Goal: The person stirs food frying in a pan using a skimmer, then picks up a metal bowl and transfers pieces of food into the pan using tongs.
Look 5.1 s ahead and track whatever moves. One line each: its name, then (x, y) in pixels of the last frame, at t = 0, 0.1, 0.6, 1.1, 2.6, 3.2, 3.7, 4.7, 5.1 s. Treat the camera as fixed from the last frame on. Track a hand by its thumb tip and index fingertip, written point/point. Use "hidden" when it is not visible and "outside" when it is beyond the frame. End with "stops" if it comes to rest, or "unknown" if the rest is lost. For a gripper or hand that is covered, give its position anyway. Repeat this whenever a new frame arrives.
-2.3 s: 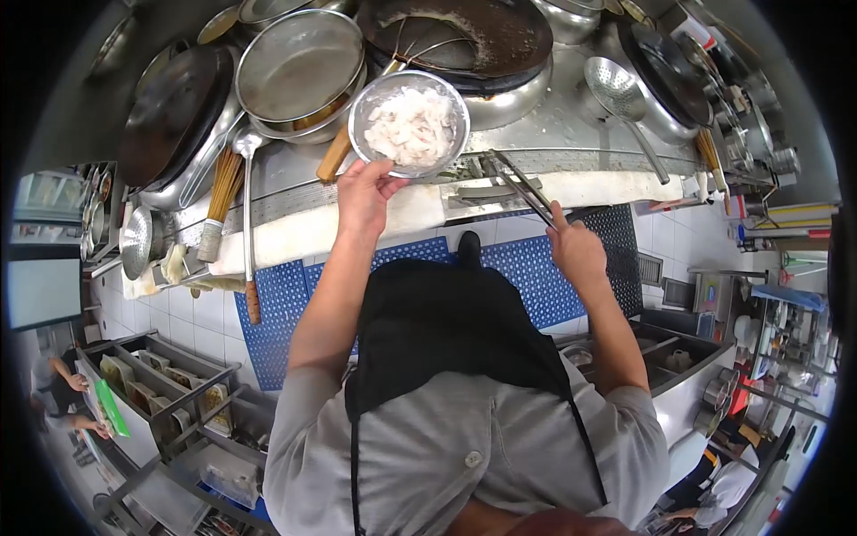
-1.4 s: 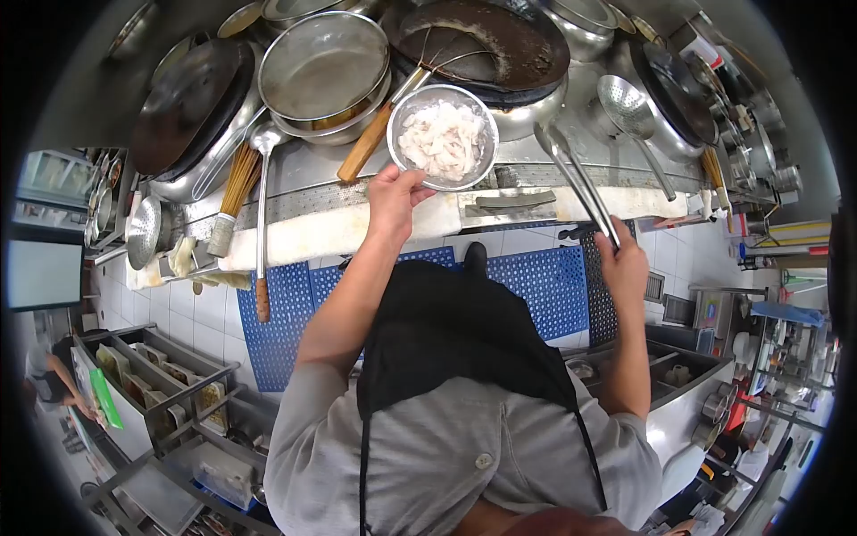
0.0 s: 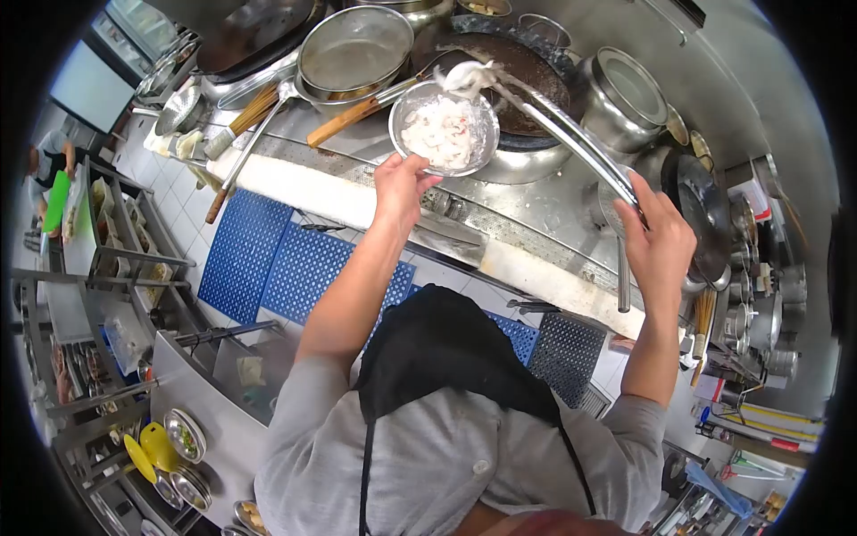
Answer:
small metal bowl: (443, 129) (454, 126) (470, 154) (441, 151) (460, 147) (453, 167) (424, 141) (456, 108) (448, 131)
long metal tongs: (562, 129) (553, 130) (572, 59) (540, 68) (624, 71) (548, 32) (521, 130) (585, 94) (610, 73)
floured food piece: (465, 78) (463, 96) (530, 47) hidden hidden hidden hidden hidden hidden
floured food piece: hidden hidden hidden hidden hidden hidden hidden (474, 46) (497, 15)
left hand: (426, 158)/(425, 152) (433, 156)/(433, 149) (448, 186)/(447, 176) (432, 185)/(431, 181) (446, 177)/(442, 179) (437, 202)/(436, 194) (414, 181)/(412, 192) (443, 143)/(441, 132) (437, 160)/(435, 150)
right hand: (622, 204)/(632, 176) (613, 195)/(623, 168) (604, 90)/(613, 86) (602, 105)/(606, 78) (672, 127)/(677, 109) (565, 57)/(580, 61) (585, 156)/(586, 126) (642, 158)/(654, 135) (663, 153)/(677, 131)

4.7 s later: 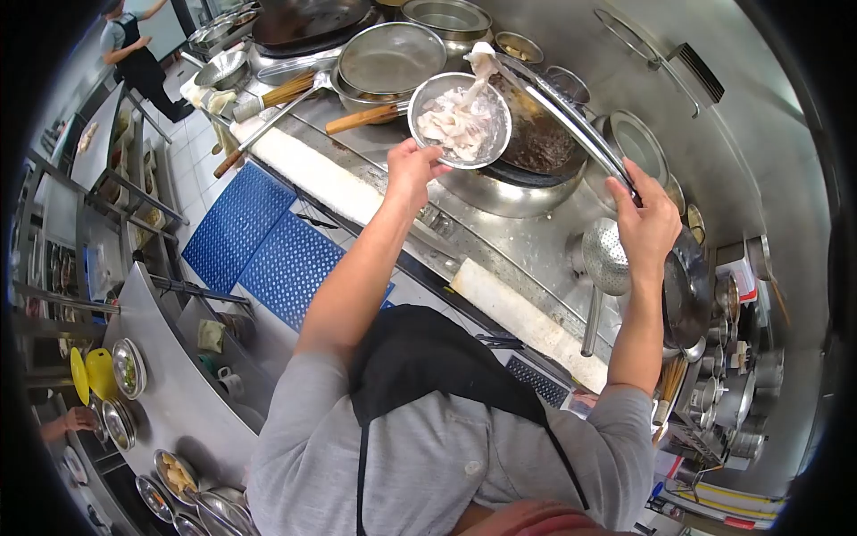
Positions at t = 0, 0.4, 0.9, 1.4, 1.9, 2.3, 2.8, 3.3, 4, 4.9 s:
small metal bowl: (459, 121) (448, 140) (483, 141) (442, 178) (406, 142) (415, 148) (413, 143) (475, 180) (454, 157) (469, 179)
long metal tongs: (569, 118) (592, 100) (615, 120) (585, 119) (505, 166) (513, 152) (511, 164) (588, 145) (560, 170) (585, 164)
floured food piece: (481, 63) (504, 39) (549, 67) hidden hidden hidden hidden hidden hidden hidden
left hand: (440, 148)/(441, 138) (431, 163)/(433, 155) (459, 164)/(461, 156) (421, 202)/(421, 197) (394, 173)/(385, 186) (401, 176)/(396, 186) (404, 174)/(397, 184) (450, 201)/(448, 201) (437, 184)/(432, 194) (449, 200)/(437, 210)
right hand: (614, 181)/(629, 162) (633, 174)/(649, 158) (640, 178)/(655, 168) (596, 146)/(612, 152) (565, 198)/(569, 167) (577, 195)/(585, 170) (572, 213)/(583, 194) (612, 177)/(628, 175) (611, 199)/(614, 178) (614, 197)/(626, 191)

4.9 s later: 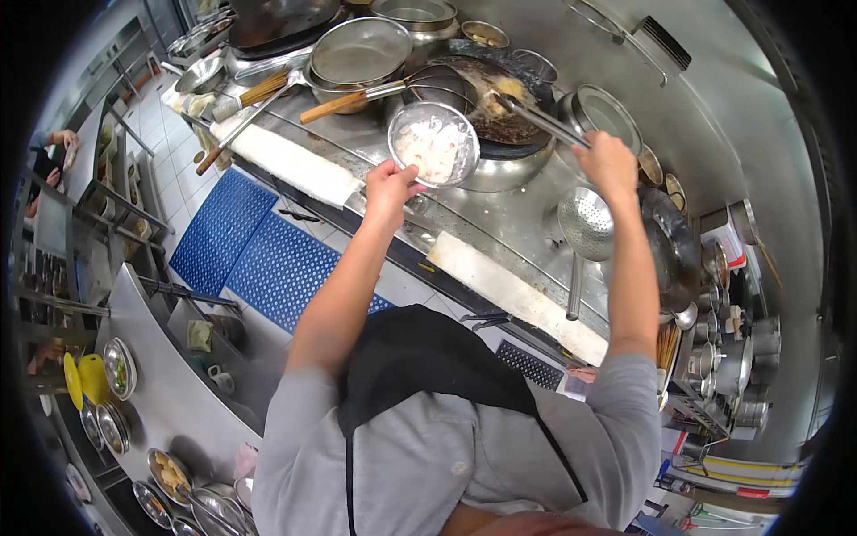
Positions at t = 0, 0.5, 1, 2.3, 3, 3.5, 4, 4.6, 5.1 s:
small metal bowl: (433, 145) (412, 146) (422, 133) (435, 147) (425, 137) (441, 143) (415, 149) (381, 118) (391, 119)
long metal tongs: (544, 121) (551, 115) (478, 143) (537, 78) (480, 139) (545, 93) (523, 66) (464, 140) (498, 120)
left hand: (415, 166)/(404, 176) (395, 171)/(389, 178) (400, 167)/(391, 180) (416, 172)/(417, 171) (400, 163)/(393, 172) (420, 162)/(415, 166) (397, 173)/(396, 175) (374, 155)/(368, 170) (388, 147)/(381, 160)
right hand: (576, 148)/(588, 143) (567, 149)/(584, 151) (544, 167)/(546, 142) (547, 94)/(562, 97) (546, 157)/(541, 132) (586, 122)/(592, 110) (541, 83)/(560, 90) (523, 161)/(525, 137) (558, 158)/(565, 139)

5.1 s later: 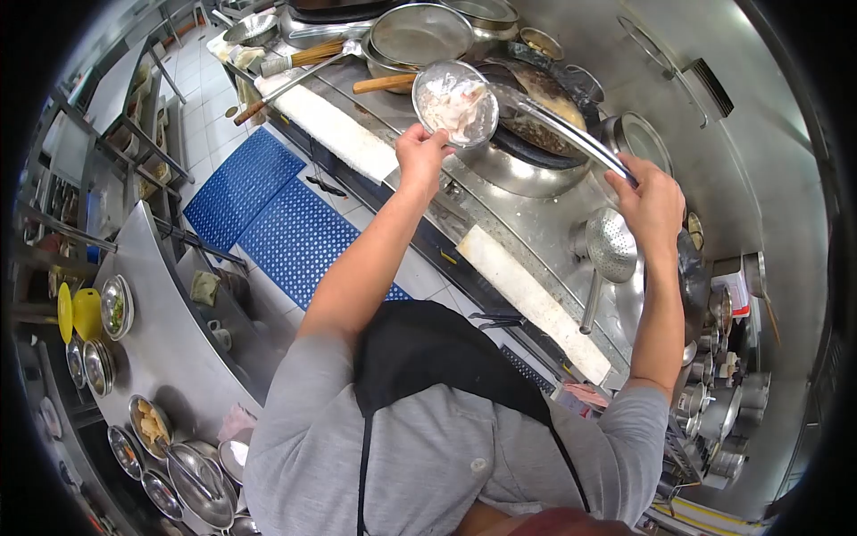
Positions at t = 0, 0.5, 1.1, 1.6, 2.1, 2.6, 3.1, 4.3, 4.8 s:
small metal bowl: (455, 105) (495, 137) (448, 119) (461, 103) (501, 127) (463, 121) (470, 114) (514, 124) (463, 120)
long metal tongs: (565, 129) (610, 123) (571, 86) (551, 121) (602, 86) (586, 63) (537, 115) (602, 92) (590, 74)
floured food piece: (469, 99) (561, 89) hidden hidden hidden hidden hidden hidden hidden
left hand: (446, 131)/(438, 142) (476, 156)/(468, 159) (436, 144)/(429, 151) (450, 129)/(442, 139) (481, 144)/(479, 144) (448, 144)/(438, 152) (444, 138)/(432, 150) (495, 136)/(490, 140) (444, 136)/(437, 145)
right hand: (614, 176)/(621, 160) (634, 157)/(645, 154) (605, 118)/(616, 113) (604, 152)/(611, 135) (630, 114)/(642, 110) (607, 89)/(622, 97) (595, 146)/(599, 124) (634, 124)/(645, 119) (615, 106)/(628, 106)

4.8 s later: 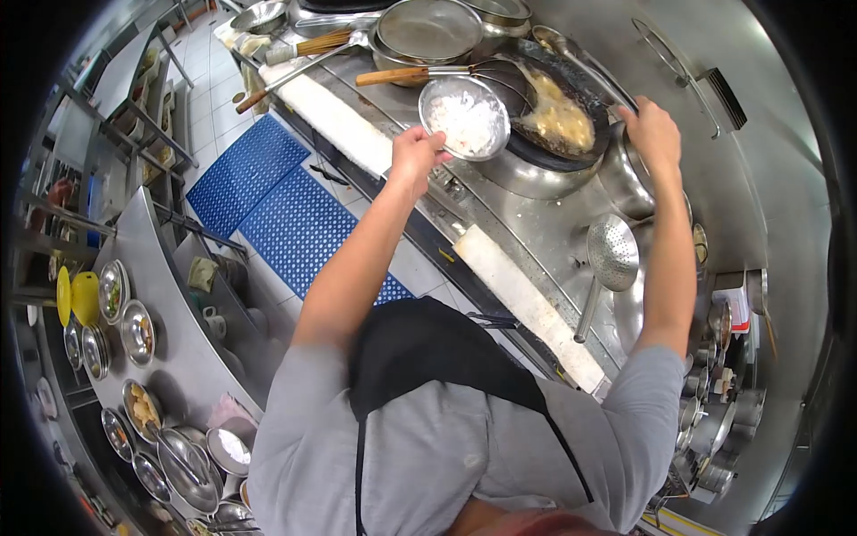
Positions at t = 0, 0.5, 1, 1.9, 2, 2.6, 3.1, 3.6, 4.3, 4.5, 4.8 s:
small metal bowl: (463, 118) (455, 106) (508, 133) (455, 106) (451, 106) (445, 90) (483, 93) (510, 116) (441, 100) (454, 96) (465, 101)
long metal tongs: (600, 76) (529, 124) (606, 98) (624, 108) (628, 99) (524, 116) (569, 97) (605, 88) (545, 74) (518, 107) (545, 104)
floured food piece: hidden hidden hidden hidden hidden hidden (479, 60) (547, 60) hidden hidden hidden
left hand: (444, 134)/(435, 142) (432, 128)/(421, 139) (485, 141)/(475, 146) (442, 128)/(431, 136) (437, 128)/(427, 137) (424, 124)/(415, 137) (468, 115)/(460, 123) (491, 130)/(489, 131) (421, 121)/(418, 126) (425, 120)/(418, 129) (444, 120)/(436, 127)
right hand: (623, 111)/(638, 111) (595, 155)/(603, 139) (639, 134)/(651, 129) (631, 126)/(642, 144) (636, 128)/(645, 146) (585, 156)/(594, 135) (620, 150)/(630, 135) (638, 122)/(650, 118) (597, 107)/(605, 89) (582, 133)/(588, 114) (604, 136)/(609, 121)

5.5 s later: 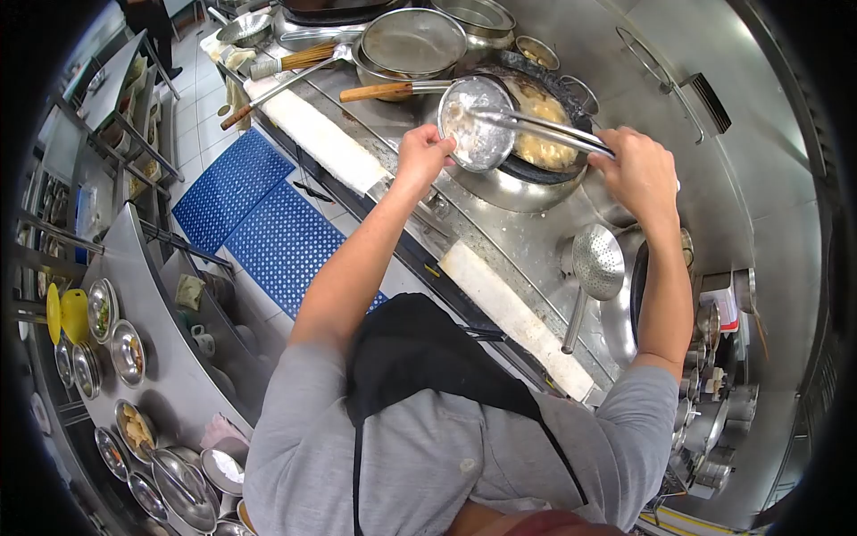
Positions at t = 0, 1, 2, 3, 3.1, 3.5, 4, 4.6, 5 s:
small metal bowl: (477, 123) (445, 130) (497, 152) (427, 121) (429, 125) (450, 129) (444, 140) (418, 112) (422, 118)
long metal tongs: (544, 129) (556, 68) (592, 121) (476, 140) (475, 136) (543, 116) (577, 80) (494, 113) (485, 123)
left hand: (455, 140)/(443, 151) (421, 148)/(420, 152) (474, 160)/(470, 164) (398, 142)/(392, 151) (400, 144)/(395, 153) (425, 145)/(422, 150) (417, 159)/(417, 161) (391, 136)/(385, 148) (397, 140)/(390, 152)
right hand: (598, 160)/(604, 144) (589, 104)/(604, 100) (634, 162)/(644, 152) (541, 165)/(550, 145) (540, 168)/(546, 144) (596, 153)/(603, 139) (583, 105)/(599, 111) (561, 152)/(567, 127) (555, 165)/(565, 142)

